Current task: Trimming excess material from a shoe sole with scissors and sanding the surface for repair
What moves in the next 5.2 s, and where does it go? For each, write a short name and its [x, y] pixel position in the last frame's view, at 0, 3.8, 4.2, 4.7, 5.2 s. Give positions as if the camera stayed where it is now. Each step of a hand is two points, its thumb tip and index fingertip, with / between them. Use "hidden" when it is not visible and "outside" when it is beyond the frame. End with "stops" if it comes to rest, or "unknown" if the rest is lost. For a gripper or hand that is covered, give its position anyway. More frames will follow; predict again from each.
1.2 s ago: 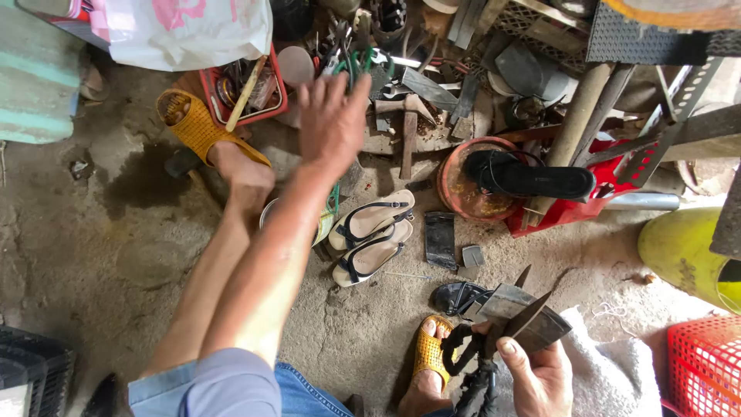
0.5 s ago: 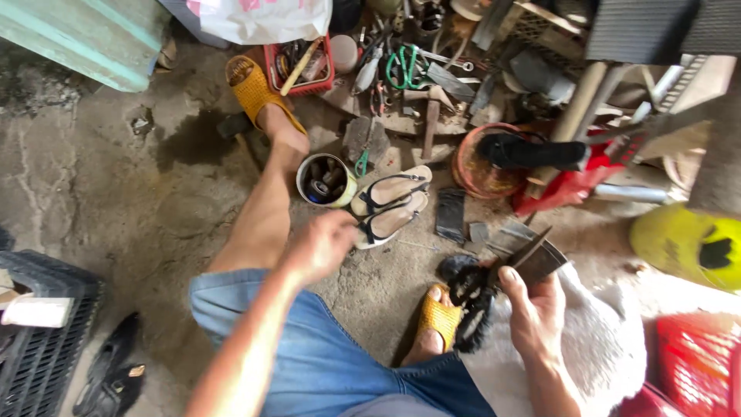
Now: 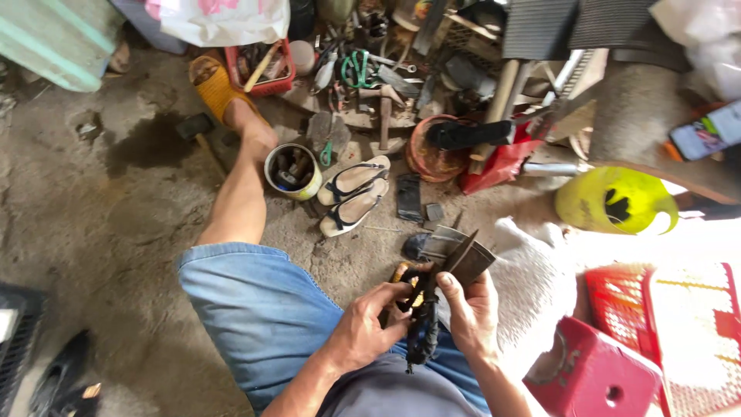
large scissors with black wrapped handles: [432, 285] [397, 311] [419, 320] [423, 316] [416, 323]
dark rubber sole sheet: [461, 254] [446, 295] [457, 289] [450, 287] [447, 295]
left hand: [409, 318]/[413, 287] [390, 352]/[406, 316] [412, 358]/[412, 301] [412, 349]/[419, 300] [409, 360]/[407, 306]
right hand: [444, 276]/[451, 259] [445, 305]/[433, 320] [457, 304]/[437, 311] [450, 299]/[442, 324] [450, 308]/[443, 330]

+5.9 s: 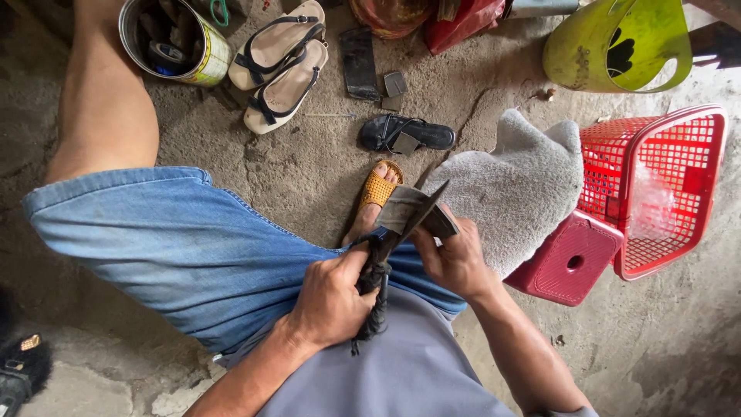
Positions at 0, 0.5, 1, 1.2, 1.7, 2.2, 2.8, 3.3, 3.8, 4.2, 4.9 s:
large scissors with black wrapped handles: [387, 243] [373, 245] [384, 244] [385, 239] [386, 235] [387, 234] [388, 237] [378, 232] [377, 228] [372, 233] [368, 228]
dark rubber sole sheet: [415, 212] [404, 222] [415, 219] [413, 211] [412, 203] [414, 202] [414, 207] [403, 203] [404, 198] [397, 207] [392, 200]
left hand: [377, 284]/[374, 251] [367, 283]/[360, 223] [385, 265]/[374, 228] [388, 266]/[381, 230] [377, 273]/[371, 216] [386, 266]/[379, 225] [396, 263]/[386, 222] [379, 250]/[369, 209] [376, 254]/[368, 226] [372, 263]/[358, 210] [364, 263]/[360, 216]
right hand: [413, 227]/[421, 242] [403, 245]/[406, 270] [407, 233]/[411, 263] [410, 225]/[406, 242] [413, 220]/[410, 229] [414, 214]/[407, 228] [416, 215]/[407, 238] [400, 217]/[394, 243] [410, 201]/[406, 192] [402, 218]/[400, 209] [397, 215]/[401, 200]

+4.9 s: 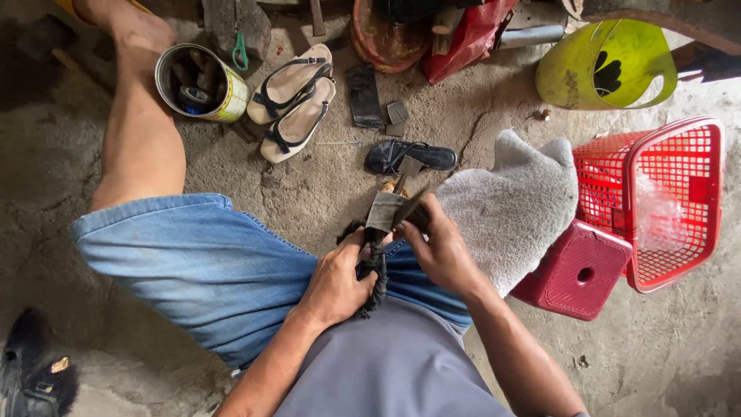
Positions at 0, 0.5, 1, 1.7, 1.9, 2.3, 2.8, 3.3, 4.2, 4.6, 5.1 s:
large scissors with black wrapped handles: [376, 241] [377, 245] [372, 251] [368, 247] [368, 248] [387, 243] [392, 248] [393, 247] [392, 250] stops
dark rubber sole sheet: [397, 212] [396, 219] [389, 224] [389, 218] [390, 220] [408, 217] [417, 221] [414, 222] [414, 228] [413, 228] [406, 229]
left hand: [374, 274]/[368, 229] [380, 271]/[372, 239] [381, 267]/[373, 233] [374, 262]/[368, 222] [374, 268]/[364, 219] [381, 276]/[387, 227] [391, 278]/[390, 249] [391, 275]/[397, 229] [387, 272]/[393, 228] [391, 274]/[392, 244] [384, 270]/[388, 245]
right hand: [402, 226]/[405, 212] [400, 229]/[405, 217] [392, 240]/[392, 228] [393, 234]/[394, 223] [394, 236]/[394, 222] [411, 228]/[406, 217] [422, 233]/[416, 220] [419, 231]/[409, 222] [424, 231]/[412, 225] [422, 227]/[415, 215] [417, 228]/[414, 227]

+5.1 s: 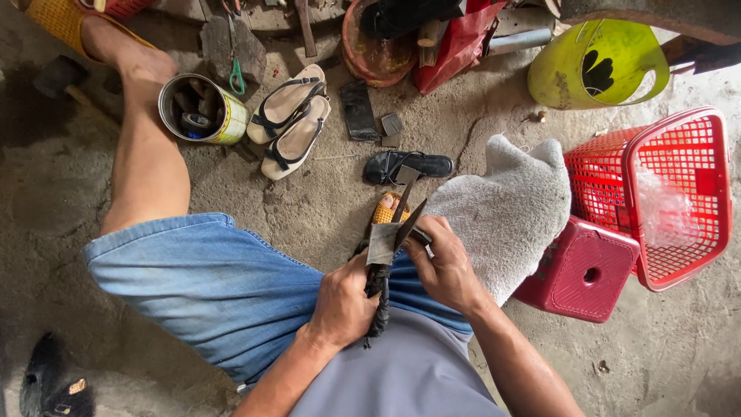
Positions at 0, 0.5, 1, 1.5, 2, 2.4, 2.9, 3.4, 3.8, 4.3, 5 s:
large scissors with black wrapped handles: [381, 264] [380, 255] [384, 254] [379, 254] [381, 251] [380, 251] [323, 223] [76, 279] [103, 252] [114, 238] [130, 227]
dark rubber sole sheet: [396, 240] [394, 230] [399, 229] [394, 231] [395, 229] [400, 227] [445, 200] [399, 149] hidden hidden [379, 58]
left hand: [378, 282]/[382, 257] [382, 287]/[376, 232] [385, 276]/[376, 238] [378, 282]/[378, 245] [390, 268]/[385, 236] [385, 270]/[379, 256] [328, 251]/[323, 216] [111, 264]/[61, 258] [133, 243]/[78, 254] [128, 245]/[81, 240] [155, 239]/[99, 231]
right hand: [407, 238]/[404, 238] [402, 232]/[395, 220] [408, 228]/[407, 220] [400, 231]/[398, 223] [402, 230]/[399, 226] [405, 223]/[403, 217] [440, 196]/[438, 189] [390, 118]/[396, 128] [359, 202]/[352, 186] [363, 199]/[356, 192] [354, 37]/[376, 33]

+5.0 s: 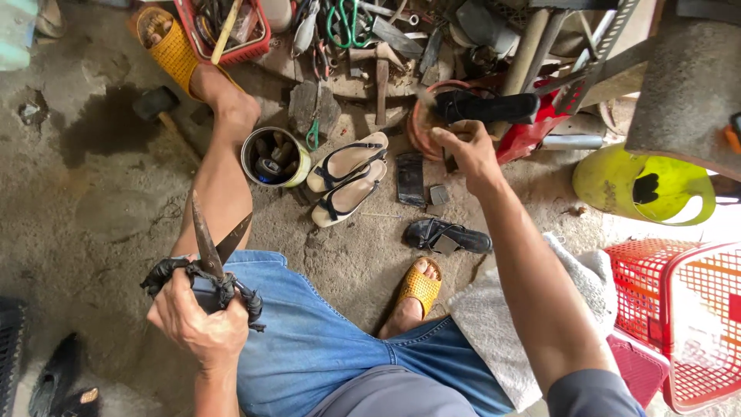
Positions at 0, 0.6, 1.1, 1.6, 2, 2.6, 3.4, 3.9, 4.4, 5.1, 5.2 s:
large scissors with black wrapped handles: [211, 271] [294, 289] [382, 362] outside outside outside [503, 314] [403, 232] [424, 225] [434, 221] [434, 221]
dark rubber sole sheet: [453, 151] [550, 261] [520, 272] [529, 297] [533, 309] [531, 321] [559, 315] [604, 314] [598, 316] [576, 315] [574, 317]
small dark rubber square: [446, 244] [446, 244] [446, 244] [446, 244] [446, 244] [446, 244] [446, 244] [446, 244] [446, 244] [456, 253] [463, 240]
left hand: [230, 286]/[183, 270] [267, 265]/[282, 264] [361, 345]/[356, 326] [347, 416]/[333, 383] outside [430, 406]/[432, 371] [451, 319]/[441, 305] [380, 242]/[365, 233] [394, 239]/[384, 243] [455, 259]/[457, 242] [469, 247]/[462, 230]
right hand: [436, 131]/[453, 127] [560, 263]/[563, 242] [535, 277]/[530, 245] [538, 314]/[534, 281] [540, 328]/[540, 293] [549, 333]/[542, 310] [577, 322]/[564, 303] [617, 320]/[615, 314] [612, 325]/[608, 317] [590, 325]/[585, 318] [589, 325]/[587, 319]

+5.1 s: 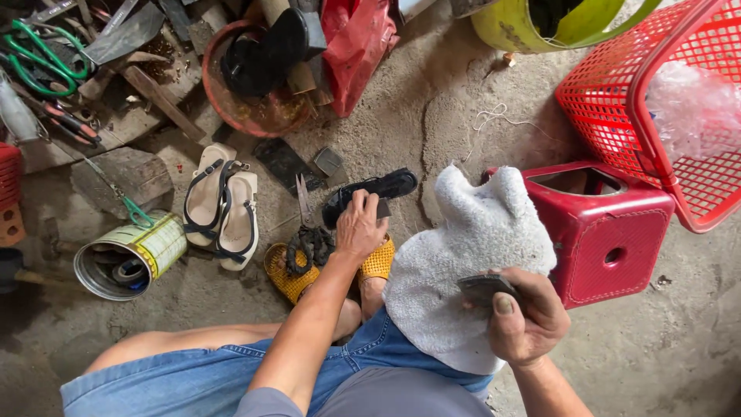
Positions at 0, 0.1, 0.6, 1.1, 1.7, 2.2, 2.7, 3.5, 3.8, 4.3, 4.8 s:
dark rubber sole sheet: [486, 286] [485, 289] [484, 289] [495, 277] [421, 406] outside outside outside outside outside outside
black strappy sandal: [370, 192] [370, 192] [366, 196] [324, 236] outside outside outside outside outside outside outside
small dark rubber square: [382, 208] [380, 192] [369, 143] stops
left hand: [384, 216]/[375, 198] [388, 198]/[372, 184] [379, 199]/[381, 174] [343, 245]/[309, 209] outside outside outside outside outside outside outside
right hand: [502, 298]/[501, 279] [501, 298]/[504, 278] [499, 299]/[501, 279] [509, 279]/[504, 263] outside/[428, 397] outside outside outside outside outside outside

